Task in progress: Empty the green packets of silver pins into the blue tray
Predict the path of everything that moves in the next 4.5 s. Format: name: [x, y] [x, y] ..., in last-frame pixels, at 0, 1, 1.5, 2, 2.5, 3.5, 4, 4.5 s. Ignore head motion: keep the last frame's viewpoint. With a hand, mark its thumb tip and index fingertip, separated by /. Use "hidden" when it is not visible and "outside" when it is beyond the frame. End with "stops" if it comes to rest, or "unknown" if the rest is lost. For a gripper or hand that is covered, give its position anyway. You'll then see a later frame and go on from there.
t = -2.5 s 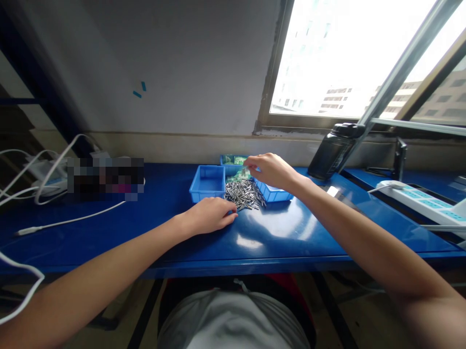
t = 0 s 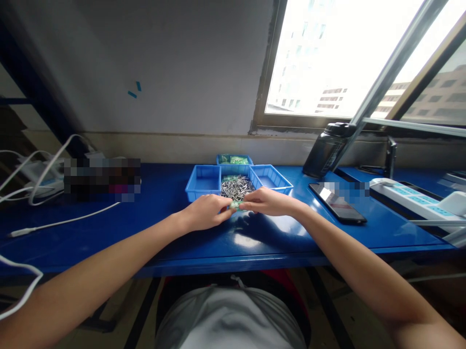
left hand: [234, 210]/[225, 216] [237, 212]/[227, 216] [238, 212]/[231, 215] [239, 210]/[229, 216] [239, 215]/[230, 220] [239, 214]/[228, 219] [240, 211]/[238, 215] [238, 209]/[232, 214]

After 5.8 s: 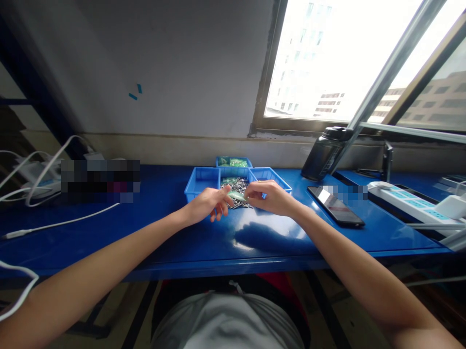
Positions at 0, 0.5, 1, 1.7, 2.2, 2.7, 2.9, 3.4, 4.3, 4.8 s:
small green translucent packet: [237, 197] [235, 191] [236, 199] [238, 205] [237, 206] [236, 206] [236, 206] [237, 205] [237, 195] [236, 196]
left hand: [231, 186]/[232, 208] [234, 195]/[227, 199] [237, 201]/[230, 207] [236, 204]/[229, 213] [237, 207]/[232, 212] [237, 209]/[232, 213] [238, 208]/[232, 213] [238, 207]/[232, 212] [233, 195]/[235, 196] [235, 197]/[233, 196]
right hand: [248, 199]/[247, 202] [244, 191]/[244, 187] [241, 197]/[250, 205] [241, 204]/[252, 209] [240, 208]/[249, 214] [237, 211]/[246, 215] [237, 209]/[246, 215] [240, 210]/[248, 215] [243, 196]/[246, 197] [244, 197]/[243, 202]

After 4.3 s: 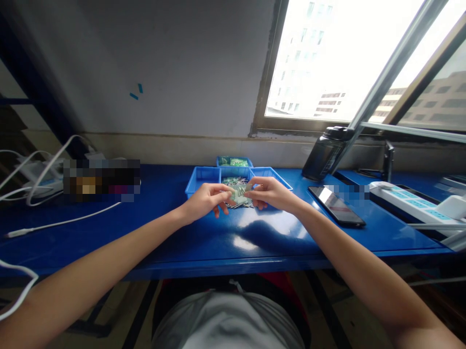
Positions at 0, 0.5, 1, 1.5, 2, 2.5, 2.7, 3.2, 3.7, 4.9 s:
small green translucent packet: [239, 195] [238, 195] [237, 191] [239, 197] [241, 193] [241, 203] [240, 205] [242, 201] [241, 199] [242, 150]
left hand: [234, 194]/[236, 196] [237, 196]/[235, 196] [237, 199]/[233, 198] [239, 204]/[240, 205] [233, 207]/[240, 200] [232, 208]/[238, 208] [232, 208]/[237, 207] [232, 202]/[237, 200] [232, 199]/[235, 197] [230, 213]/[220, 218]
right hand: [245, 196]/[247, 196] [246, 197]/[245, 201] [245, 198]/[247, 197] [240, 208]/[243, 209] [246, 202]/[242, 204] [247, 213]/[247, 218] [245, 210]/[252, 217] [244, 206]/[245, 199] [244, 204]/[253, 205] [247, 151]/[247, 150]

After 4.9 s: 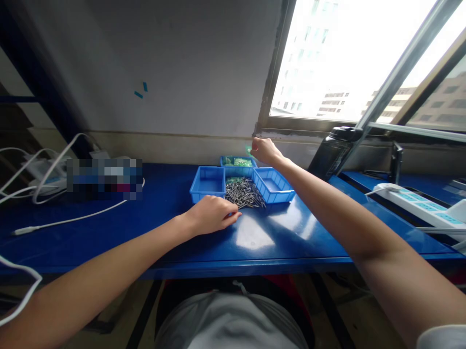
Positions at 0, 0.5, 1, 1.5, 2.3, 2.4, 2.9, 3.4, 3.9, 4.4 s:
small green translucent packet: [249, 149] [242, 160] hidden hidden hidden hidden hidden hidden hidden hidden
small green translucent packet: [234, 180] [234, 180] [237, 180] [243, 168] [246, 213] [246, 213] [245, 219] [250, 217] [252, 214] [254, 212]
left hand: [239, 214]/[228, 219] [240, 217]/[232, 221] [240, 218]/[235, 222] [239, 209]/[230, 214] [244, 222]/[240, 224] [244, 221]/[240, 222] [243, 221]/[240, 220] [245, 221]/[241, 220] [246, 215]/[247, 216] [247, 211]/[247, 210]
right hand: [254, 151]/[254, 149] [248, 163]/[248, 163] [244, 180]/[241, 181] [252, 169]/[249, 171] [251, 220]/[245, 217] [251, 220]/[247, 217] [250, 222]/[242, 218] [252, 225]/[249, 219] [253, 218]/[254, 217] [252, 216]/[257, 216]

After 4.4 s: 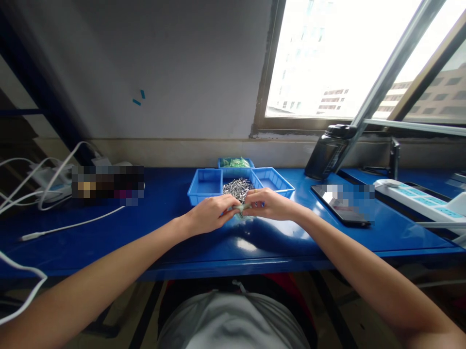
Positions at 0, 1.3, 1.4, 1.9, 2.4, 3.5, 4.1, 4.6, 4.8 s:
small green translucent packet: [241, 211] [240, 215] [240, 216] [239, 215] [237, 211] [239, 201] stops
left hand: [238, 211]/[239, 210] [235, 213]/[241, 209] [235, 214]/[242, 210] [237, 220]/[241, 211] [236, 218]/[240, 209] [232, 205]/[229, 207] [234, 204]/[234, 205] [230, 206]/[236, 199] [231, 206]/[235, 201]
right hand: [243, 215]/[248, 216] [243, 218]/[249, 217] [243, 219]/[250, 217] [243, 219]/[249, 218] [243, 217]/[253, 217] [246, 202]/[238, 205] [242, 204]/[252, 213] [243, 198]/[254, 210] [242, 200]/[253, 212]

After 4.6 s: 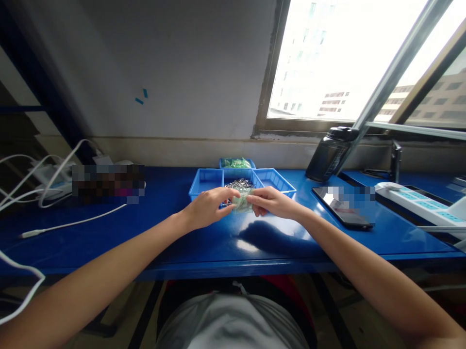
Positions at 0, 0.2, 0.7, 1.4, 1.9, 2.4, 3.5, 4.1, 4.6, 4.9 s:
left hand: [232, 205]/[238, 199] [233, 205]/[238, 201] [233, 198]/[232, 201] [234, 201]/[232, 205] [235, 202]/[232, 205] [240, 207]/[238, 209] [235, 206]/[242, 201] [234, 200]/[238, 197] [237, 198]/[233, 204] [238, 198]/[234, 201]
right hand: [246, 198]/[257, 210] [245, 200]/[256, 212] [247, 198]/[247, 204] [245, 201]/[254, 210] [245, 201]/[252, 209] [244, 202]/[252, 209] [249, 201]/[244, 192] [254, 197]/[245, 196] [247, 197]/[254, 206] [247, 197]/[256, 205]

